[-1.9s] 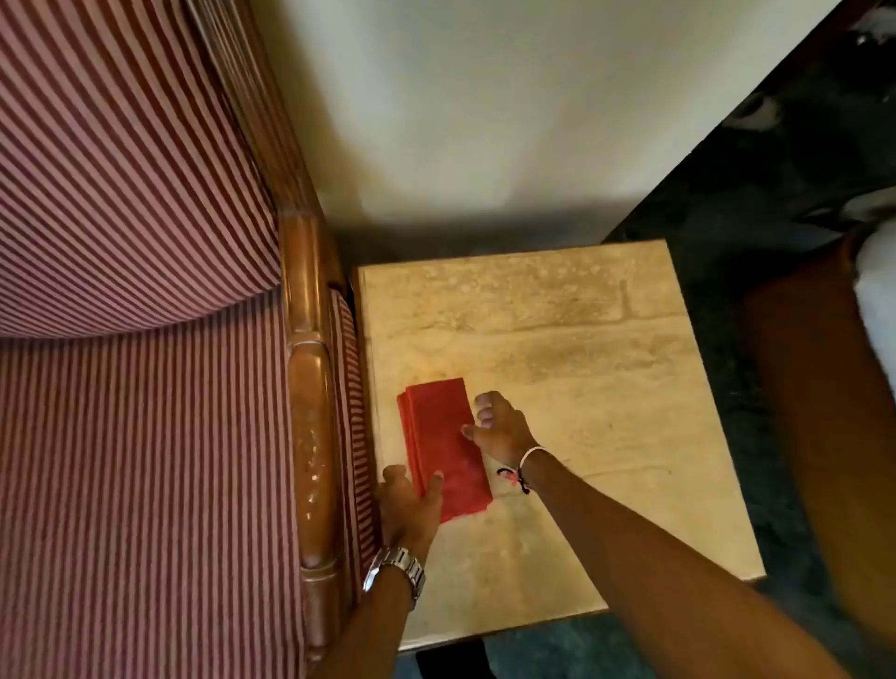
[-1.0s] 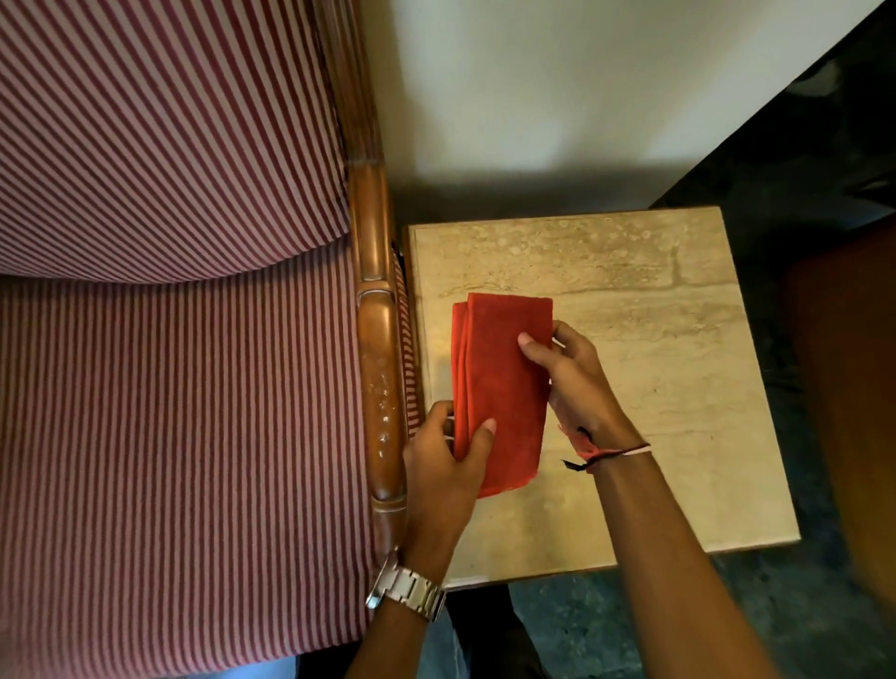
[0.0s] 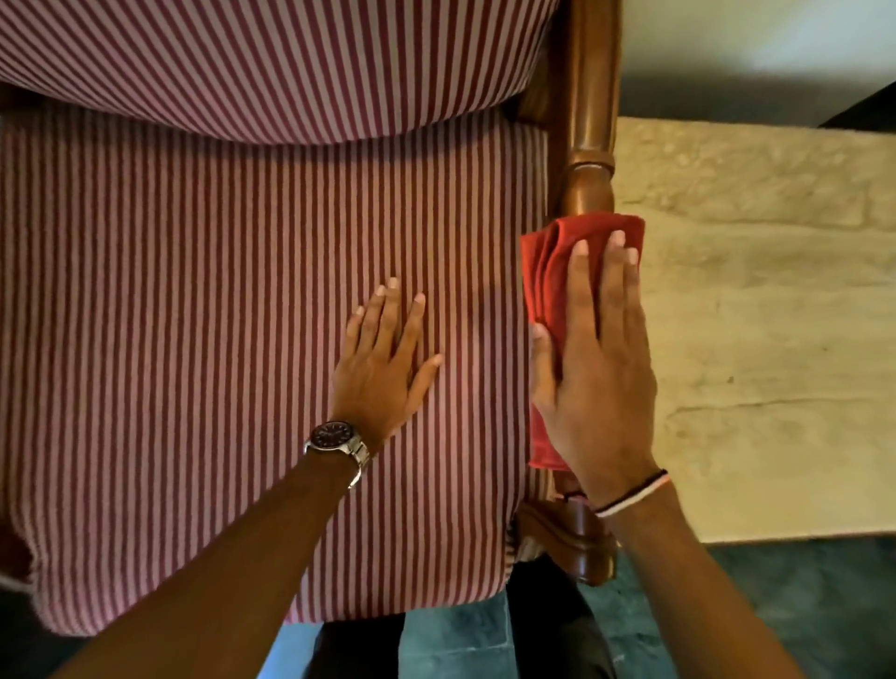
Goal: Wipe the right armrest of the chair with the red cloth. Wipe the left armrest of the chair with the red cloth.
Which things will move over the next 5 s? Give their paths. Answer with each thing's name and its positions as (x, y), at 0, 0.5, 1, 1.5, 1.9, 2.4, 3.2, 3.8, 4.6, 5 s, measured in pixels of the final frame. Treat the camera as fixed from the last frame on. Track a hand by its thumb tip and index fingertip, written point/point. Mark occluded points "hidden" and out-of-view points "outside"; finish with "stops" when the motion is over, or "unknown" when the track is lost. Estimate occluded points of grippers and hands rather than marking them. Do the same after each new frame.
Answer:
folded red cloth: (577, 336) (587, 351) (583, 344) (586, 379) (589, 220) (584, 205) (580, 364) (588, 344) (423, 285) outside
left hand: (431, 355)/(410, 298) (431, 351)/(411, 295) (428, 351)/(410, 295) (428, 353)/(408, 296) (427, 353)/(408, 297) (428, 353)/(408, 297) (427, 354)/(407, 298) (438, 352)/(417, 309) (423, 309)/(406, 328) outside
right hand: (543, 323)/(592, 248) (545, 344)/(592, 272) (541, 343)/(581, 266) (538, 375)/(581, 297) (547, 232)/(593, 144) (547, 227)/(588, 134) (535, 377)/(575, 284) (545, 337)/(582, 267) (458, 192)/(466, 172) outside

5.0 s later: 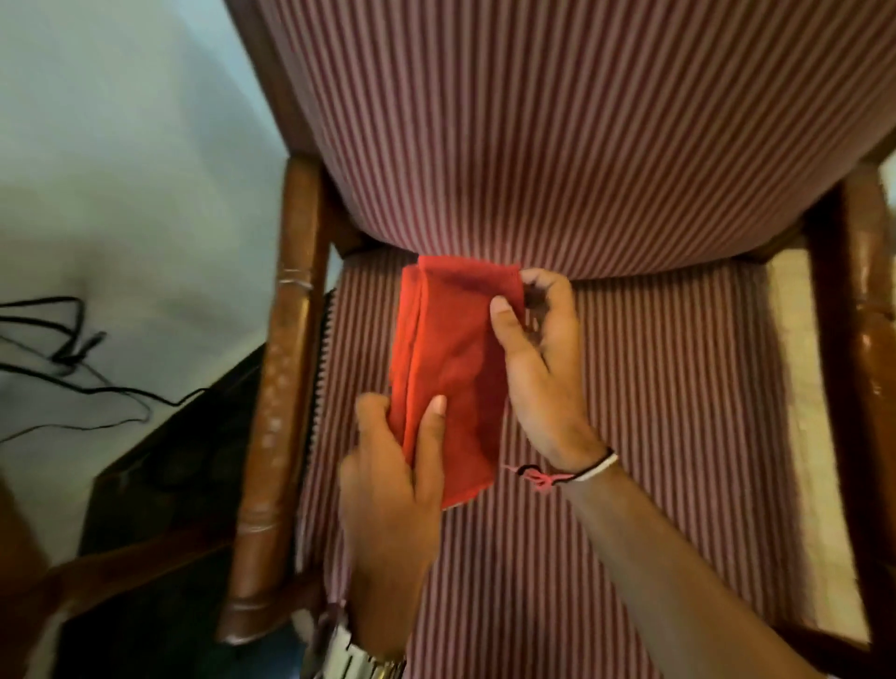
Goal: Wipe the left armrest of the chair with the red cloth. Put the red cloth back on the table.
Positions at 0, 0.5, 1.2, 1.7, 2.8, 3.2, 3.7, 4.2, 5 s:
folded red cloth: (454, 378) (272, 410) (286, 314) (284, 302) (286, 299) (287, 306) (272, 380) (281, 386) (893, 427)
left hand: (439, 406)/(411, 422) (256, 434)/(214, 429) (319, 309)/(294, 255) (320, 303)/(298, 248) (320, 315)/(303, 252) (327, 327)/(308, 262) (277, 383)/(249, 332) (262, 422)/(249, 449) outside/(805, 475)
right hand: (500, 302)/(506, 284) (314, 340)/(338, 321) (417, 459)/(427, 410) (417, 458)/(429, 410) (418, 459)/(429, 408) (415, 458)/(428, 409) (355, 348)/(367, 337) (284, 321)/(325, 317) outside

